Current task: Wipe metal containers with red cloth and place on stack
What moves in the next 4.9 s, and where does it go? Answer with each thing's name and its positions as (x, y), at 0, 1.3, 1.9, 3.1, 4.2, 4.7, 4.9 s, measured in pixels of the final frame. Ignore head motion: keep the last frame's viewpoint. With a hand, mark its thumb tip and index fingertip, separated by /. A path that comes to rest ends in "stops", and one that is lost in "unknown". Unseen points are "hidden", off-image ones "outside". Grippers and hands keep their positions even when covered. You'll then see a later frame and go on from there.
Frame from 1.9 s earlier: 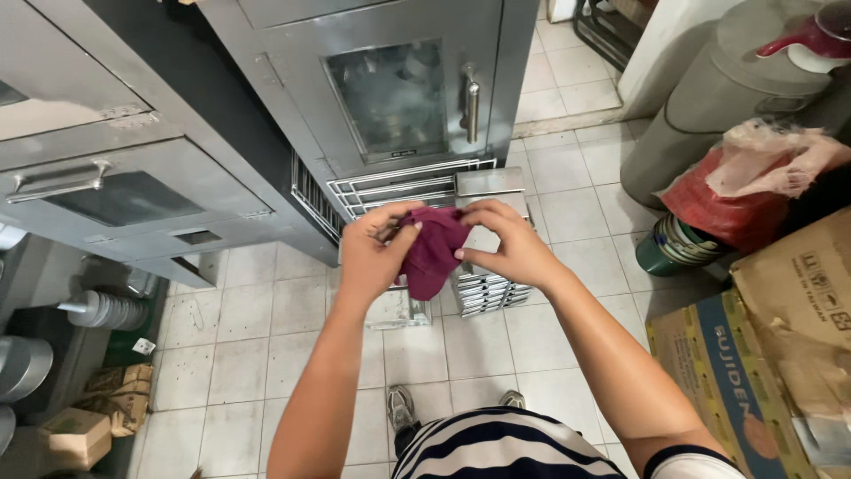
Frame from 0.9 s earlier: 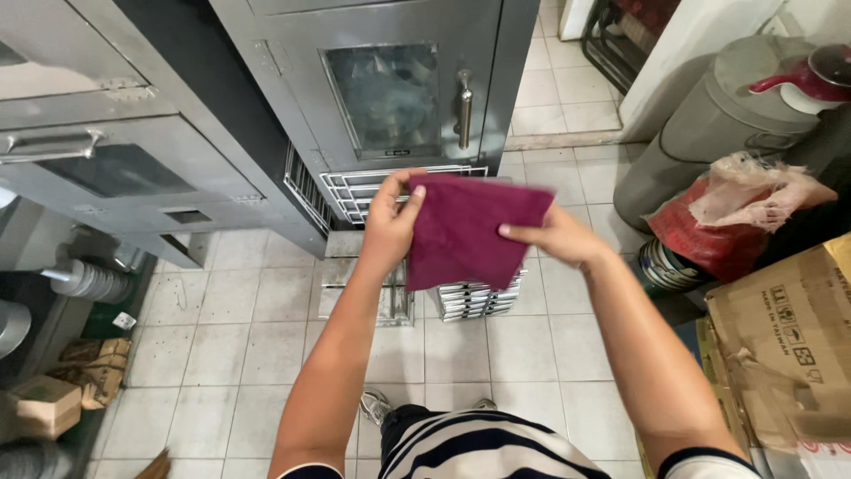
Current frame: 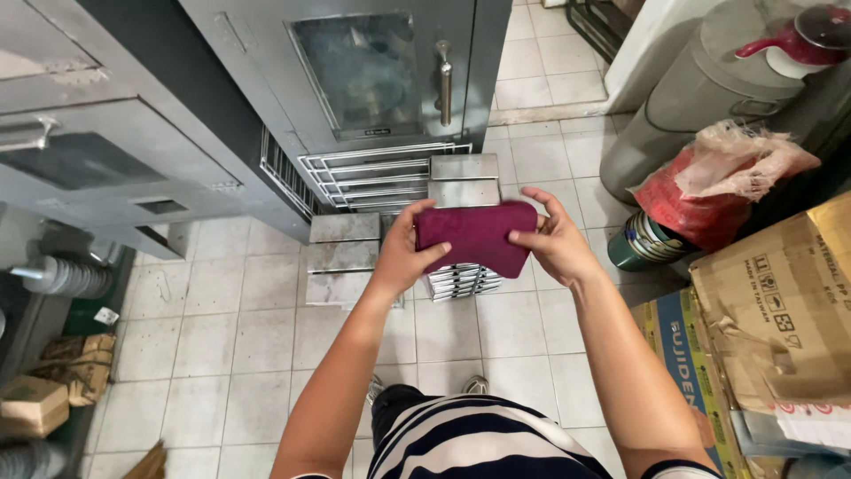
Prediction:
dark red cloth: (475, 238) (384, 258) (372, 270) (407, 233) (458, 225) (478, 183) (460, 157)
metal triple loaf pan: (344, 259) (344, 259) (328, 257) (347, 251) (419, 193) (429, 171) (426, 169)
left hand: (454, 253)/(435, 210) (395, 275)/(401, 265) (308, 289)/(295, 288) (332, 298)/(316, 301) (415, 207)/(409, 183) (427, 204)/(420, 178) (432, 200)/(419, 174)
right hand: (515, 244)/(526, 205) (398, 257)/(391, 271) (369, 271)/(379, 272) (396, 245)/(404, 246) (450, 221)/(451, 221) (473, 178)/(476, 182) (453, 155)/(457, 156)

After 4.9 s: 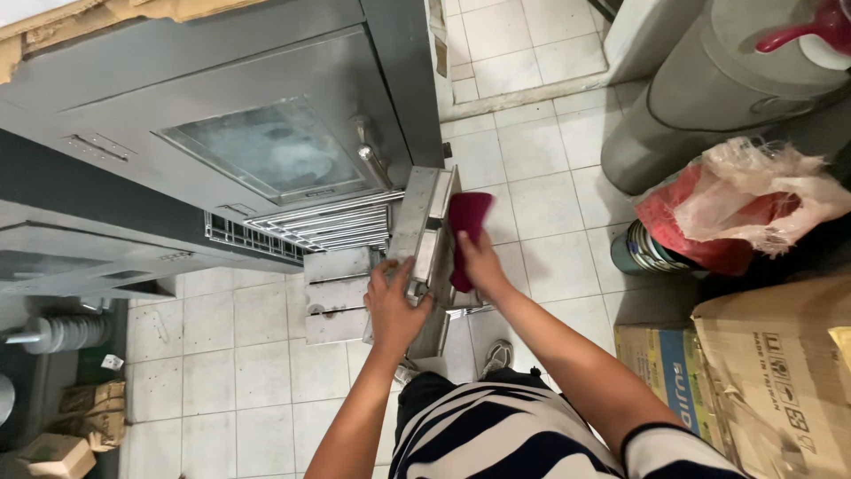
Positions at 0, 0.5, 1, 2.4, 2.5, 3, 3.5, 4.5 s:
dark red cloth: (467, 233) (465, 187) (466, 196) (456, 226) (463, 205) (453, 276) (446, 285) (429, 315)
left hand: (433, 306)/(413, 269) (433, 295)/(406, 265) (422, 290)/(391, 257) (420, 288)/(387, 253) (420, 289)/(387, 254) (421, 289)/(385, 253) (427, 289)/(390, 243) (422, 279)/(387, 237)
right hand: (457, 237)/(463, 226) (452, 208)/(462, 194) (468, 197)/(471, 187) (442, 241)/(451, 231) (451, 212)/(461, 201) (447, 286)/(448, 283) (441, 280)/(455, 269) (427, 316)/(435, 300)

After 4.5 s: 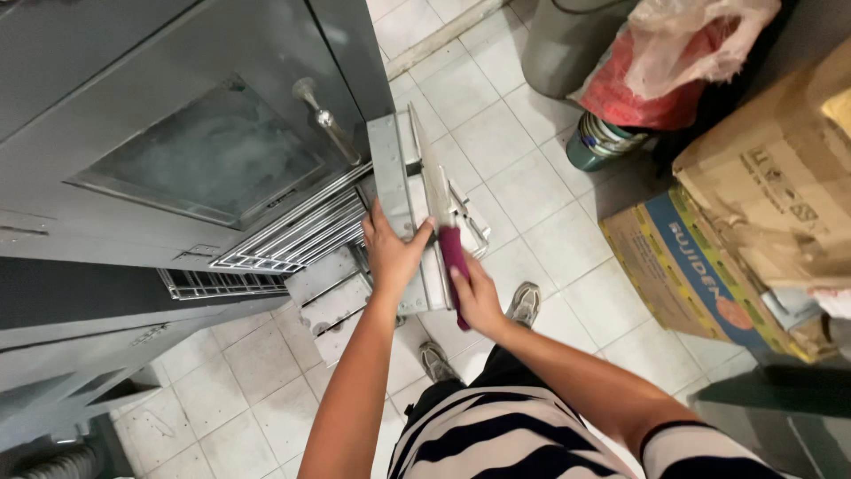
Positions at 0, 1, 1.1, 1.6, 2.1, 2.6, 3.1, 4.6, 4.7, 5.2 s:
dark red cloth: (453, 266) (449, 263) (457, 281) (446, 241) (440, 228) (450, 229) (479, 225) (617, 223) (630, 215) (467, 185)
metal triple loaf pan: (411, 213) (412, 214) (415, 210) (412, 205) (405, 205) (417, 207) (425, 210) (424, 218) (418, 225) (429, 240)
left hand: (435, 231)/(378, 207) (433, 231)/(378, 206) (435, 231)/(380, 206) (432, 229)/(376, 204) (426, 229)/(372, 203) (437, 227)/(381, 202) (440, 233)/(384, 206) (416, 261)/(377, 201) (411, 273)/(386, 204) (413, 277)/(387, 199)
right hand: (454, 266)/(452, 250) (446, 264)/(448, 244) (452, 279)/(454, 262) (444, 239)/(444, 223) (437, 241)/(438, 222) (450, 230)/(445, 220) (494, 210)/(480, 218) (633, 203)/(625, 192) (650, 202)/(642, 190) (462, 211)/(453, 190)

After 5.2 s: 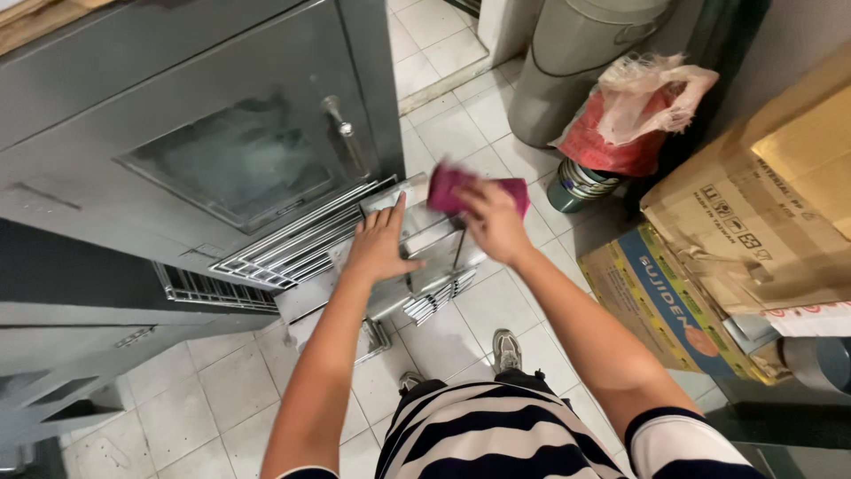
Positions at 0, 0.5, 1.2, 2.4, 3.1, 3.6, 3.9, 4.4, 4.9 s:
dark red cloth: (472, 194) (418, 217) (408, 213) (406, 227) (469, 194) (470, 196) (518, 201) (499, 201) (487, 212)
metal triple loaf pan: (436, 242) (419, 256) (410, 262) (429, 250) (418, 248) (416, 246) (425, 241) (426, 234) (421, 242)
left hand: (420, 275)/(401, 204) (384, 293)/(330, 236) (386, 294)/(319, 240) (389, 292)/(316, 240) (389, 296)/(321, 241) (388, 297)/(324, 242) (392, 293)/(340, 235) (440, 260)/(404, 217) (436, 271)/(403, 225)
right hand: (467, 218)/(460, 198) (402, 246)/(399, 232) (400, 242)/(396, 232) (419, 256)/(409, 250) (484, 216)/(473, 212) (492, 214)/(481, 206) (524, 202)/(518, 190) (512, 203)/(508, 200) (486, 208)/(476, 208)

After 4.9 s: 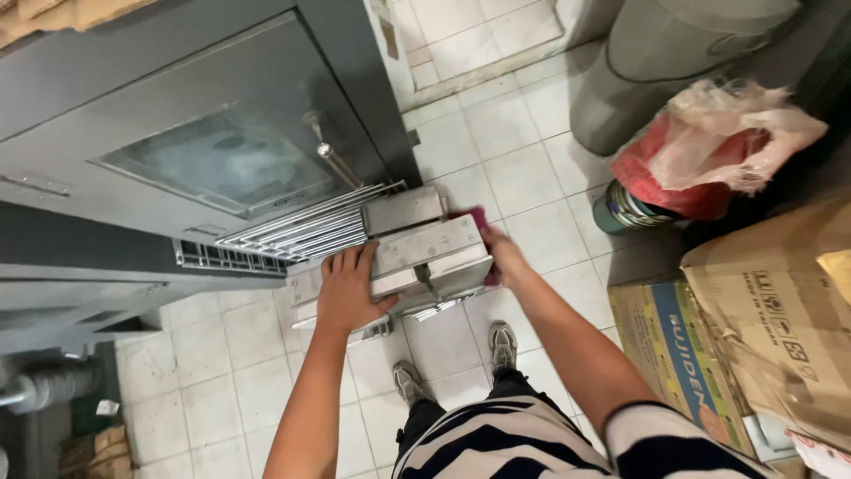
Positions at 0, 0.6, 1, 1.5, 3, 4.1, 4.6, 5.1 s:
dark red cloth: (484, 242) (499, 256) (550, 282) (517, 295) (414, 231) (424, 218) (422, 237) (426, 272)
metal triple loaf pan: (392, 273) (390, 270) (393, 262) (401, 256) (390, 250) (393, 249) (392, 246) (390, 241)
left hand: (401, 307)/(378, 251) (389, 308)/(385, 246) (356, 287)/(401, 241) (370, 258)/(411, 248) (392, 255)/(374, 230) (393, 258)/(377, 232) (395, 256)/(377, 231) (393, 250)/(377, 227)
right hand: (482, 239)/(474, 235) (501, 253)/(498, 242) (569, 283)/(564, 272) (536, 296)/(532, 284) (409, 217)/(420, 202) (424, 192)/(433, 193) (420, 217)/(429, 214) (425, 249)/(430, 242)

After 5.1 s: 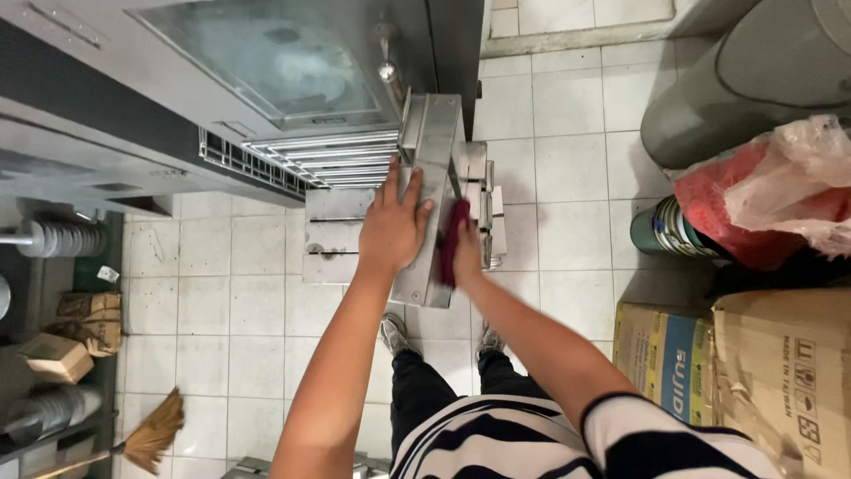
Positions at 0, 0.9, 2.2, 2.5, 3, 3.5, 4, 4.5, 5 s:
dark red cloth: (455, 242) (438, 292) (442, 291) (451, 290) (456, 188) (465, 154) (480, 129) (558, 183) (524, 231)
metal triple loaf pan: (429, 200) (419, 205) (424, 198) (429, 200) (432, 203) (429, 203) (439, 219) (429, 229) (425, 243)
left hand: (430, 211)/(419, 181) (427, 206)/(416, 177) (431, 201)/(422, 171) (424, 205)/(416, 174) (428, 211)/(416, 179) (436, 226)/(415, 183) (459, 255)/(420, 183) (422, 283)/(419, 187) (421, 288)/(422, 210)
right hand: (462, 219)/(468, 212) (441, 286)/(452, 261) (448, 306)/(453, 287) (458, 277)/(460, 275) (477, 165)/(480, 168) (478, 116)/(480, 124) (497, 96)/(491, 101) (595, 148)/(558, 148) (535, 207)/(526, 201)

